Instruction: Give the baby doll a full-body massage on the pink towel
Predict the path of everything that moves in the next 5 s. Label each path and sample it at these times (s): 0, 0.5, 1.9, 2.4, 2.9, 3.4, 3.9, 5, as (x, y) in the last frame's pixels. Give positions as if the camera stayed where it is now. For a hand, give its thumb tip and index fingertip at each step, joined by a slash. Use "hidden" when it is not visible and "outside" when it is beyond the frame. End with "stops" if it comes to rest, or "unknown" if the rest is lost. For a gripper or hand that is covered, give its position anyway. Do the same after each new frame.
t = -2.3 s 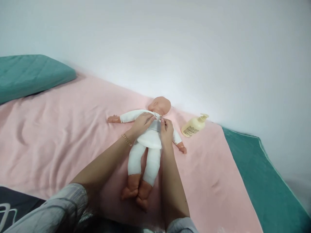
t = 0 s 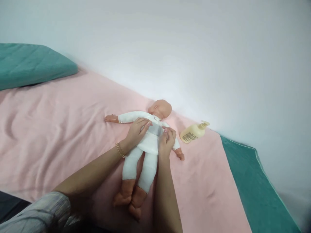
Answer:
left hand: (149, 123)/(152, 126) (146, 139)/(146, 146) (147, 138)/(150, 139) (148, 138)/(150, 139) (148, 138)/(152, 136) (149, 129)/(152, 132) (155, 122)/(155, 125) (155, 122)/(154, 122)
right hand: (166, 129)/(161, 127) (157, 145)/(151, 149) (158, 143)/(153, 141) (157, 140)/(152, 140) (158, 142)/(155, 137) (163, 136)/(158, 134) (159, 124)/(155, 126) (159, 124)/(155, 124)

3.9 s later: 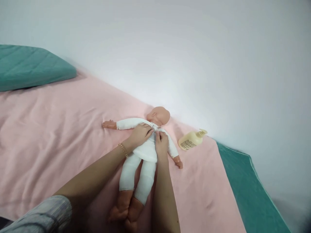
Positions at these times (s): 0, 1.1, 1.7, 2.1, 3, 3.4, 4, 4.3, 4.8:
left hand: (153, 130)/(153, 133) (153, 130)/(153, 129) (154, 131)/(153, 127) (153, 130)/(153, 125) (145, 139)/(143, 151) (150, 141)/(146, 156) (146, 135)/(145, 148) (147, 134)/(144, 146) (148, 137)/(146, 146)
right hand: (157, 131)/(153, 134) (158, 132)/(154, 131) (157, 131)/(153, 129) (157, 132)/(155, 128) (153, 152)/(149, 158) (150, 152)/(148, 160) (153, 146)/(149, 151) (153, 145)/(149, 150) (155, 144)/(150, 147)

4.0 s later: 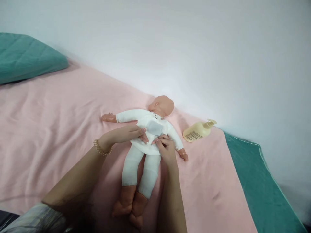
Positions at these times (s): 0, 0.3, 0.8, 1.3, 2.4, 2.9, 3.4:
left hand: (148, 128)/(147, 142) (149, 127)/(147, 139) (151, 130)/(149, 139) (151, 127)/(150, 135) (158, 130)/(154, 124) (157, 128)/(156, 122) (156, 125)/(156, 119)
right hand: (156, 139)/(152, 144) (157, 138)/(152, 144) (158, 137)/(154, 140) (162, 135)/(157, 136) (161, 123)/(156, 126) (160, 124)/(156, 122) (158, 125)/(156, 120)

